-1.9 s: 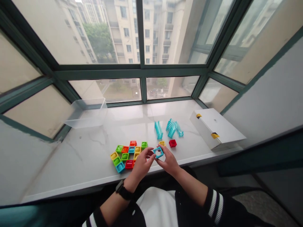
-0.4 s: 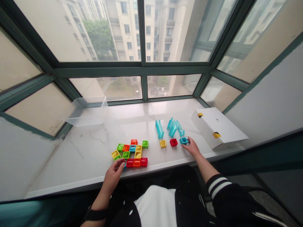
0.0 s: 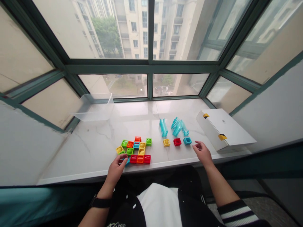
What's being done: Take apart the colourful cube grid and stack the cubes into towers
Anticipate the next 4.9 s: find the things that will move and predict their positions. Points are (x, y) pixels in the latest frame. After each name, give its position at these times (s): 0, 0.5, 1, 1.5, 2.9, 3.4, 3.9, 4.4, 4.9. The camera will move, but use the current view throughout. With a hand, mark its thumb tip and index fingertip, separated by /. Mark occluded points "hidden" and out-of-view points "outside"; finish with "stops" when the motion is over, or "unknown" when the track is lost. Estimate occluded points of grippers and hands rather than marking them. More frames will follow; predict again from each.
red cube: (147, 160) (147, 160) (150, 158) (162, 151) (160, 150) (186, 142) (179, 140) stops
left hand: (128, 158)/(127, 156) (138, 165)/(142, 157) (139, 169)/(143, 160) (144, 162)/(145, 155) (154, 157)/(154, 147) (142, 161)/(143, 154) (141, 162)/(142, 157) stops
right hand: (193, 146)/(195, 142) (154, 163)/(152, 152) (151, 161)/(152, 157) (164, 155)/(163, 148) (159, 155)/(161, 145) (182, 144)/(185, 139) (177, 142)/(180, 137) stops

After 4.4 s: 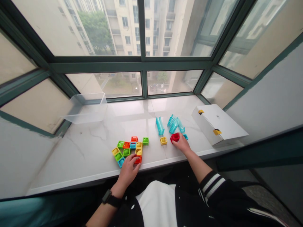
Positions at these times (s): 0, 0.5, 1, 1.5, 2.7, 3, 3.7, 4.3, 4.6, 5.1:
orange cube: (138, 160) (138, 160) (138, 160) (138, 160) (138, 160) (140, 161) (156, 150) (150, 157) (152, 159) (149, 156)
left hand: (139, 163)/(140, 158) (138, 163)/(140, 159) (138, 164)/(140, 159) (138, 164)/(140, 160) (137, 165)/(140, 156) (138, 166)/(141, 156) (141, 164)/(142, 155) (149, 162)/(148, 151) (152, 164)/(149, 154) (149, 161)/(146, 153)
right hand: (173, 141)/(176, 134) (173, 141)/(176, 133) (173, 141)/(176, 134) (174, 142)/(177, 131) (145, 167)/(139, 162) (146, 166)/(140, 161) (157, 153)/(160, 152) (155, 157)/(154, 155) (154, 156)/(153, 155) (149, 163)/(149, 149)

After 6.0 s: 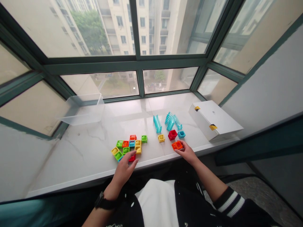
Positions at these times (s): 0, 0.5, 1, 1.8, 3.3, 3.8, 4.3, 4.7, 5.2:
left hand: (136, 159)/(136, 152) (133, 161)/(134, 156) (134, 161)/(134, 156) (132, 163)/(133, 158) (131, 163)/(132, 158) (126, 162)/(126, 157) (122, 165)/(125, 157) (123, 164)/(124, 164) (122, 162)/(122, 163)
right hand: (175, 150)/(177, 142) (175, 150)/(177, 142) (175, 148)/(178, 140) (173, 134)/(171, 132) (182, 135)/(182, 134) (183, 132)/(182, 130) (159, 149)/(155, 150) (156, 154)/(154, 155) (157, 157)/(155, 157)

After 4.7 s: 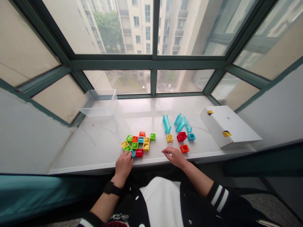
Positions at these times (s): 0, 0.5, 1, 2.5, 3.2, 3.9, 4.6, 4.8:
blue cube: (133, 154) (132, 156) (138, 151) (172, 146) (200, 135) (195, 133) stops
left hand: (131, 158)/(132, 158) (130, 156)/(130, 157) (135, 149)/(132, 150) (151, 153)/(151, 146) (151, 155)/(152, 149) (150, 156)/(152, 151) stops
right hand: (164, 153)/(162, 153) (165, 155)/(162, 156) (163, 156)/(160, 151) (168, 152)/(170, 138) (195, 138)/(199, 132) (189, 137)/(193, 131) stops

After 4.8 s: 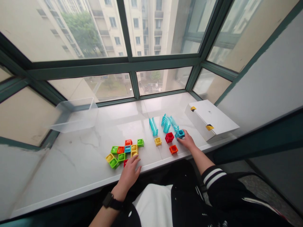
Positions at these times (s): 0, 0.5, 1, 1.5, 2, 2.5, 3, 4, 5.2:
red cube: (125, 163) (125, 163) (128, 165) (128, 166) (128, 168) (134, 160) (144, 156) (182, 142) (172, 133)
left hand: (139, 166)/(141, 161) (132, 163)/(134, 159) (127, 169)/(130, 159) (125, 169)/(131, 160) (127, 170)/(127, 161) (133, 162)/(131, 153) (144, 159)/(143, 153) (169, 142)/(165, 133) (170, 140)/(169, 134)
right hand: (178, 138)/(181, 131) (183, 142)/(186, 132) (170, 147)/(165, 143) (142, 163)/(133, 156) (142, 167)/(134, 157) (138, 166)/(137, 150) (144, 161)/(145, 152) (178, 146)/(181, 137) (170, 138)/(172, 130)

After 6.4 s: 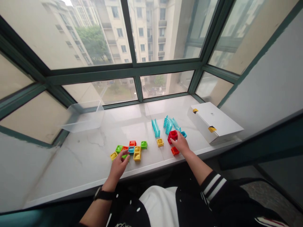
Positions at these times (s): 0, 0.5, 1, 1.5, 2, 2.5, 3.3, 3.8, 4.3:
yellow cube: (137, 156) (137, 156) (137, 156) (138, 159) (146, 159) (147, 160) (150, 156) (155, 156) (166, 146)
left hand: (130, 155)/(129, 151) (125, 161)/(124, 156) (140, 160)/(136, 154) (139, 162)/(136, 152) (144, 161)/(146, 155) (144, 157)/(151, 158) (149, 156)/(150, 155) (157, 157)/(155, 154) (161, 148)/(156, 139)
right hand: (172, 139)/(174, 131) (173, 139)/(177, 128) (164, 151)/(160, 147) (158, 162)/(154, 159) (153, 162)/(150, 152) (152, 164)/(148, 154) (155, 162)/(150, 155) (159, 160)/(156, 153) (169, 149)/(166, 141)

